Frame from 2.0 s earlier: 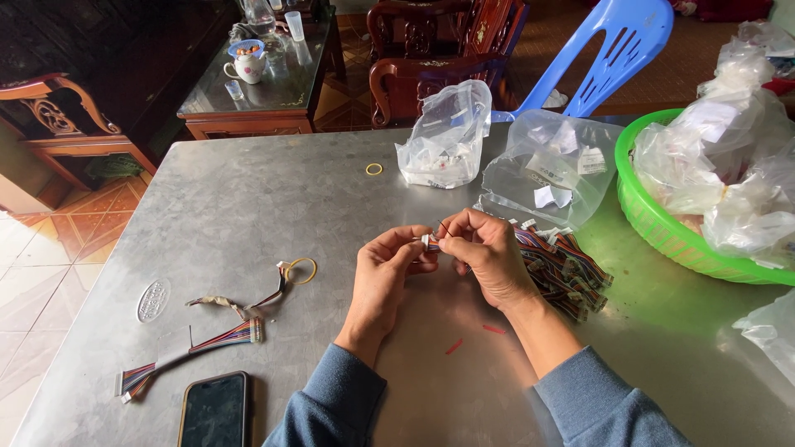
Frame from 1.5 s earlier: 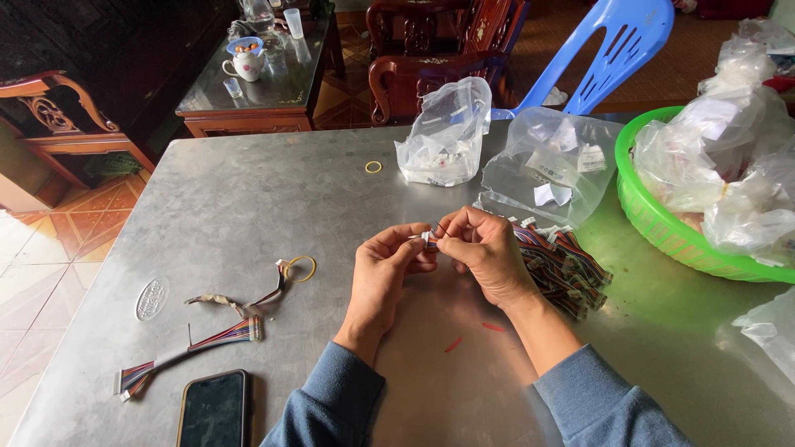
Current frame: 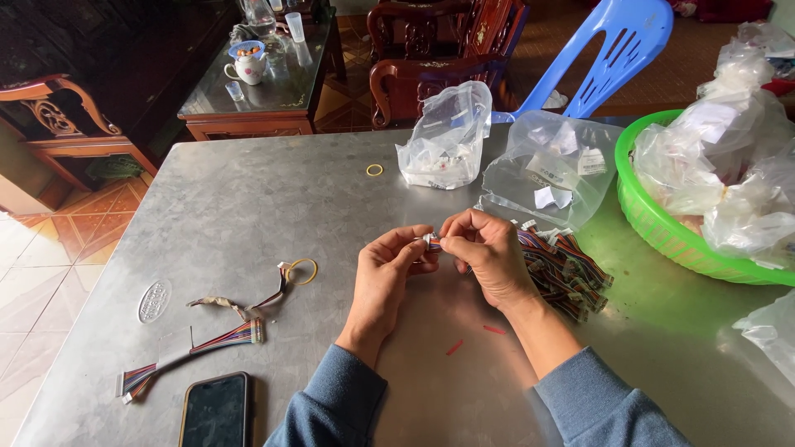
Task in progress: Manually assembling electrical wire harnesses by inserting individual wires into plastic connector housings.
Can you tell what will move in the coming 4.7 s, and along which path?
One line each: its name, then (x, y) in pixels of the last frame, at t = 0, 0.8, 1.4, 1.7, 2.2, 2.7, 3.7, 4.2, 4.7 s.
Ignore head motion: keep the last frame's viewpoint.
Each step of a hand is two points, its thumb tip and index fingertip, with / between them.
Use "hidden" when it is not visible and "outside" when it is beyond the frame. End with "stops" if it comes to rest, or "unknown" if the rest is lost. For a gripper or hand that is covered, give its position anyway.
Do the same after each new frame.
multicolored wire harness with white connectors: (437, 241) (435, 239) (479, 250) hidden hidden hidden hidden hidden hidden
multicolored wire bundle with loose ends: hidden hidden (403, 249) (403, 249) (409, 250) (433, 216) (445, 220) (453, 241) (434, 212)
left hand: (424, 242)/(432, 230) (422, 242)/(430, 228) (342, 224)/(359, 211) (340, 223)/(363, 214) (349, 220)/(375, 219) (417, 231)/(404, 233) (437, 253)/(441, 257) (448, 265)/(449, 269) (433, 239)/(442, 245)
right hand: (443, 243)/(449, 245) (434, 242)/(438, 243) (485, 232)/(495, 230) (448, 236)/(428, 225) (438, 242)/(427, 243) (455, 228)/(442, 222) (429, 232)/(434, 240) (451, 212)/(453, 218) (428, 229)/(430, 233)

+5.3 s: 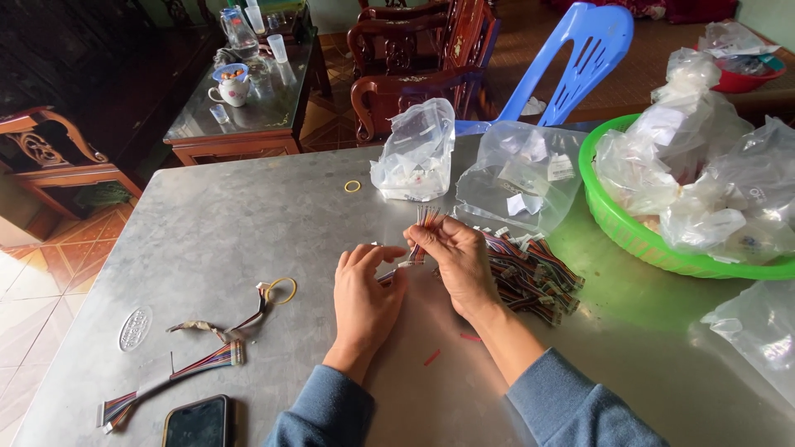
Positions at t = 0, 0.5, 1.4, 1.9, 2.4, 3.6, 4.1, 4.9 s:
multicolored wire bundle with loose ends: (422, 236) (424, 243) (384, 245) hidden hidden (414, 248) (413, 243) (419, 240)
small white connector housing: (380, 258) (383, 268) hidden hidden hidden hidden hidden (405, 249)
left hand: (403, 271)/(403, 256) (399, 264)/(398, 259) (374, 252)/(372, 236) (385, 246)/(380, 243) (382, 248)/(378, 246) (392, 247)/(398, 248) stops
right hand: (408, 228)/(407, 232) (409, 230)/(414, 235) (377, 244)/(378, 251) unknown

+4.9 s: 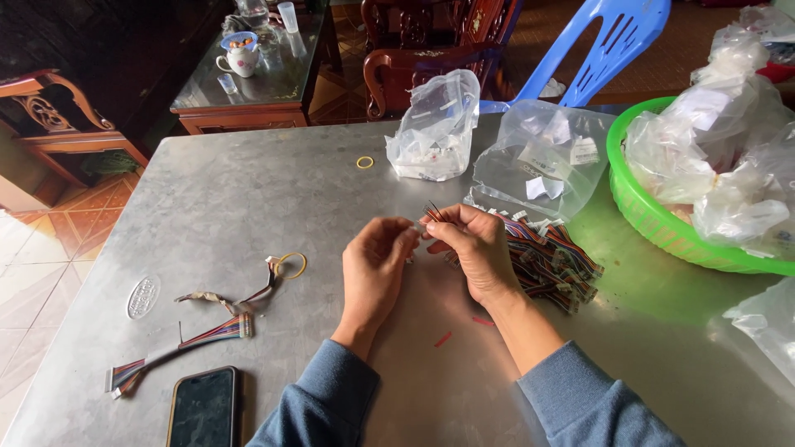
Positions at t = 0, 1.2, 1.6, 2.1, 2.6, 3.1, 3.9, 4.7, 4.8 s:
multicolored wire bundle with loose ends: (437, 219) (431, 225) (426, 224) (421, 230) (427, 225) stops
right hand: (425, 226)/(428, 224) (420, 234)/(425, 235) (417, 236)/(423, 236) (409, 238)/(414, 234) (415, 228)/(419, 229) (424, 234)/(431, 232) (426, 237)/(432, 236) (421, 240)/(423, 234) (420, 241)/(423, 235)

